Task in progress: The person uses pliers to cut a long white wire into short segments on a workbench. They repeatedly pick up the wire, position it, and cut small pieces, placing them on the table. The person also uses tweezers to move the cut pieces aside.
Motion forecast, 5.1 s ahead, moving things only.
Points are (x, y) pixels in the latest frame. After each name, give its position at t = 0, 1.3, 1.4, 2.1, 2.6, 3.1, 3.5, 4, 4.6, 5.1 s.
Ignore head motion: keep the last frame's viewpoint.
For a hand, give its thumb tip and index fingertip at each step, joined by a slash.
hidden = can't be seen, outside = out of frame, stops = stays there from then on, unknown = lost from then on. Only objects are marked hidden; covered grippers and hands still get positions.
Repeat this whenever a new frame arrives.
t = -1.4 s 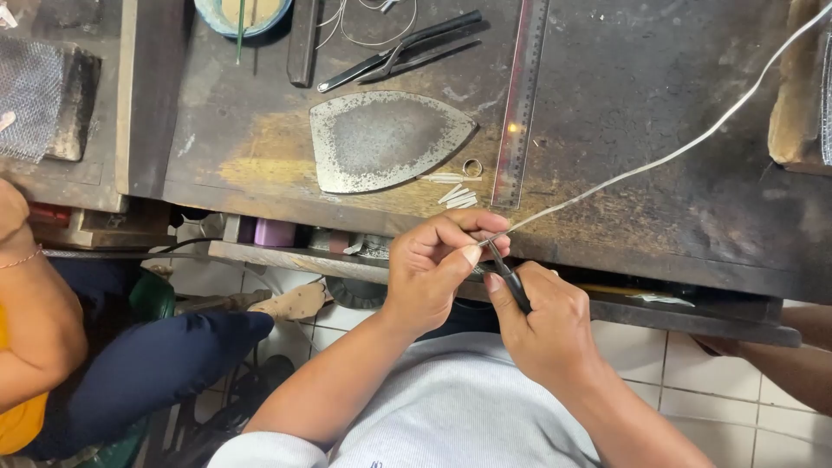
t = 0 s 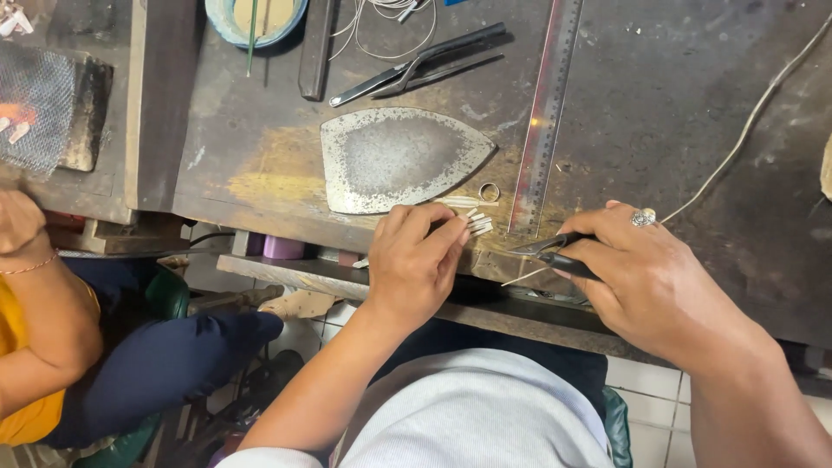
black-handled cutting pliers: (556, 252) (536, 253) (538, 253) (520, 276) (524, 271) (527, 272) (538, 259) (515, 264) (513, 270) (506, 270)
long white wire: (734, 153) (767, 171) (770, 171) (775, 176) (789, 186) (793, 174) (788, 174) (784, 170) (767, 181) (769, 185)
left hand: (460, 226)/(463, 224) (488, 290)/(496, 280) (493, 290)/(501, 278) (506, 295)/(507, 303) (493, 300)/(507, 290) (478, 279)/(492, 281) (486, 275)/(487, 286) (491, 284)/(495, 290) (475, 289)/(500, 291) (479, 287)/(503, 289)
right hand: (573, 269)/(563, 258) (549, 277)/(577, 280) (547, 278)/(575, 279) (524, 301)/(519, 286) (537, 293)/(530, 283) (600, 289)/(551, 275) (535, 292)/(543, 276) (513, 280)/(518, 276) (522, 293)/(514, 281) (515, 293)/(518, 288)

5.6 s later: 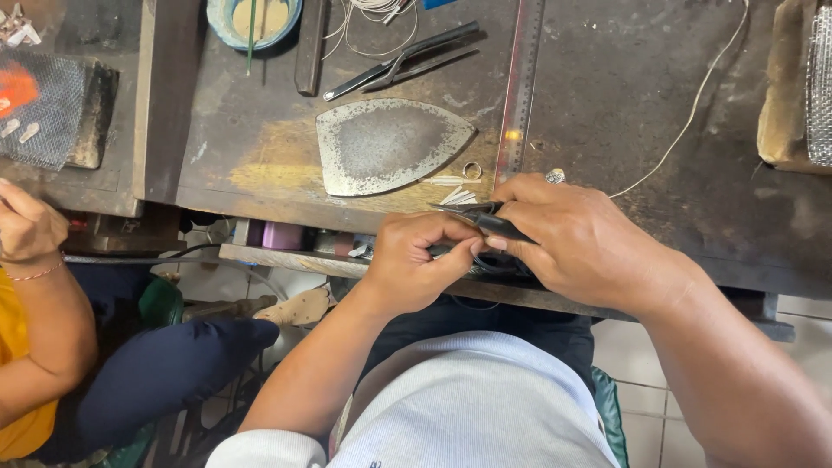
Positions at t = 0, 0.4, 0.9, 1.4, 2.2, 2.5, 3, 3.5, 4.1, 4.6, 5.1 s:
black-handled cutting pliers: (486, 218) (489, 210) (488, 223) (599, 222) (512, 260) (510, 261) (515, 268) (616, 296) (681, 266) (731, 234) hidden
long white wire: (689, 120) (698, 106) (697, 98) (694, 93) (663, 125) (664, 124) (662, 125) (649, 132) (656, 120) stops
short wire pieces: hidden hidden hidden hidden hidden hidden hidden (497, 256) hidden hidden (398, 159)
left hand: (478, 242)/(478, 247) (476, 236)/(475, 244) (484, 244)/(483, 244) (485, 237)/(488, 243) (485, 233)/(487, 238) (482, 232)/(484, 238) (494, 240)/(490, 248) (487, 259)/(488, 266) (447, 188)/(452, 181) (404, 176)/(403, 180) (371, 157)/(373, 149)
right hand: (496, 240)/(499, 236) (504, 235)/(514, 224) (499, 243)/(517, 240) (562, 259)/(556, 204) (492, 258)/(501, 290) (493, 260)/(502, 287) (493, 264)/(513, 301) (591, 295)/(617, 333) (645, 257)/(643, 285) (709, 239)/(726, 261) (596, 166)/(593, 152)

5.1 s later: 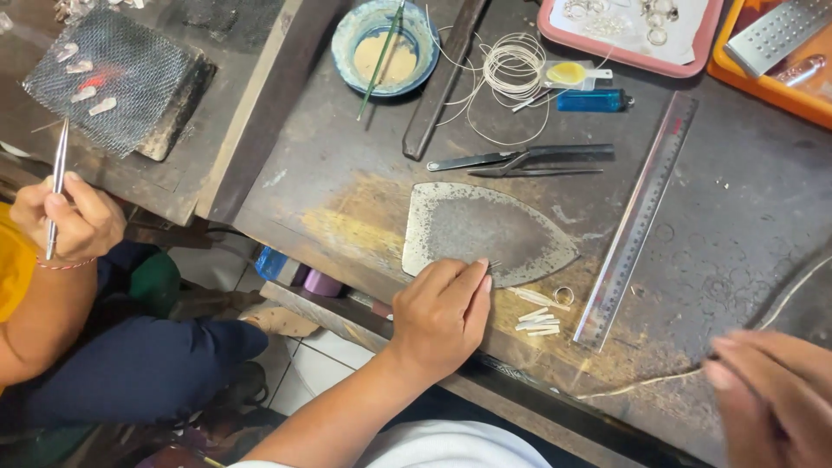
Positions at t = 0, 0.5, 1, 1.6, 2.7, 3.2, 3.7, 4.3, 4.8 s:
black tweezers: (481, 160) (481, 160) (482, 113) (646, 290) (660, 331) (658, 326) (691, 326) (675, 320) (676, 320)
small metal ring: (563, 295) (563, 295) (563, 295) (565, 294) (597, 268) stops
left hand: (480, 273)/(485, 266) (456, 274)/(465, 262) (462, 279)/(470, 267) (494, 319)/(486, 313) (524, 333)/(494, 331) (522, 330)/(494, 331) (533, 328)/(500, 330) stops
right hand: (718, 362)/(716, 343) (501, 149)/(487, 154) (508, 140)/(504, 127) (627, 294)/(642, 283) (640, 330)/(648, 320) (640, 327)/(645, 320) (678, 319)/(679, 320) (666, 314)/(658, 326) (670, 312)/(667, 329)

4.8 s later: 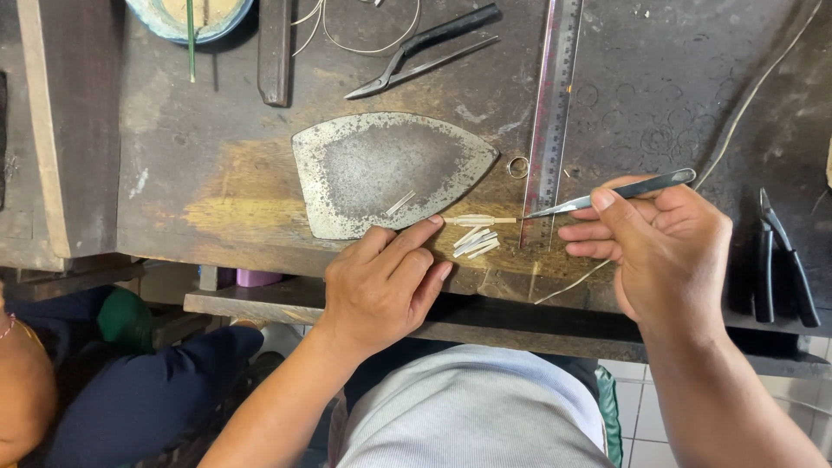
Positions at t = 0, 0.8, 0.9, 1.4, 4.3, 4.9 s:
black tweezers: (611, 195) (614, 193) (620, 192) (570, 109) (649, 134) (649, 134)
leaf-shaped silver strip: (477, 220) (486, 219) (493, 217) (451, 158) (446, 166) (446, 166)
left hand: (446, 256)/(418, 273) (413, 268)/(395, 283) (403, 267)/(388, 285) (388, 261)/(375, 281) unknown
right hand: (596, 191)/(599, 210) (603, 192)/(603, 191) (609, 189)/(609, 191) (561, 107)/(554, 121) (759, 385)/(756, 355) (687, 263)/(656, 261)

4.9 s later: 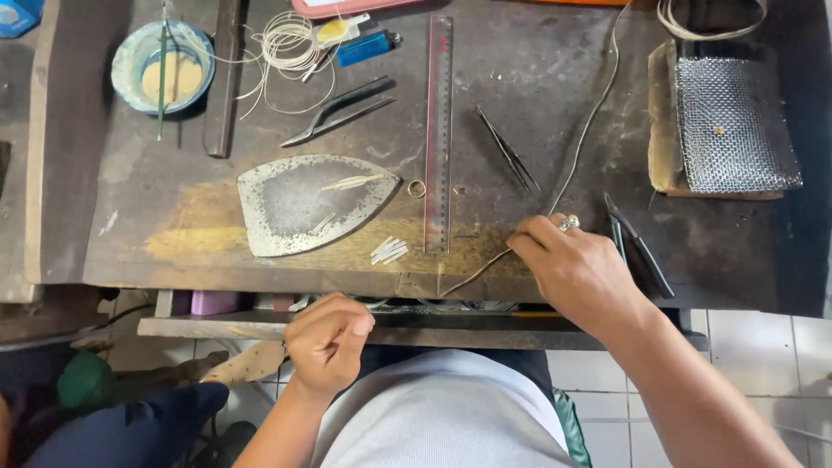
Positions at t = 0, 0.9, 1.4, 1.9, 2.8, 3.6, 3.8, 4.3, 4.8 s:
long white wire: (572, 169) (568, 168) (558, 140) (625, 179) (551, 233) (623, 226) (614, 238) (602, 252) (621, 258)
left hand: (362, 315)/(367, 341) (412, 290)/(429, 299) (382, 266)/(402, 274) (299, 258)/(312, 270) (369, 263)/(375, 278) (414, 252)/(421, 274) (429, 263)/(435, 285) (418, 279)/(426, 284) (306, 256)/(298, 231)
right hand: (541, 243)/(520, 245) (749, 50)/(709, 14) outside outside (821, 310)/(814, 310) (718, 333)/(706, 337) (687, 368)/(665, 347) (477, 276)/(461, 266) (489, 278)/(475, 270)

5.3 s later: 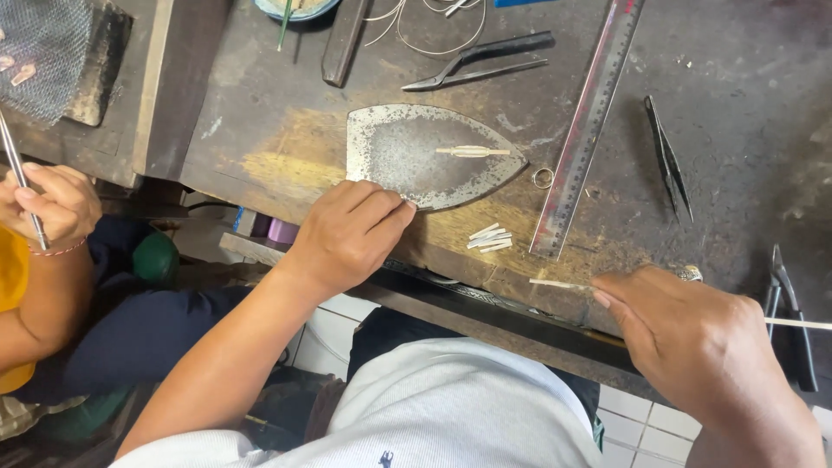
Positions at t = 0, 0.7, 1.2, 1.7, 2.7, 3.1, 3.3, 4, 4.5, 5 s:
long white wire: (774, 321) (772, 328) (772, 328) (775, 329) (811, 344) (796, 340) (789, 333) (771, 339) (769, 338) (762, 343)
left hand: (406, 204)/(405, 210) (400, 203)/(405, 208) (417, 208)/(417, 210) (417, 209)/(422, 211) (515, 271)/(520, 261) (533, 272)/(539, 266) (536, 275)/(542, 266) (537, 275)/(545, 279) (537, 283)/(547, 284) (516, 287)/(535, 285)
right hand: (618, 301)/(598, 289) (615, 308)/(600, 293) (614, 313)/(597, 296) (612, 311)/(599, 297) (620, 300)/(603, 286) (608, 302)/(595, 273) (598, 290)/(578, 281) (598, 292)/(572, 285) (585, 295)/(560, 290) (574, 300)/(557, 303)

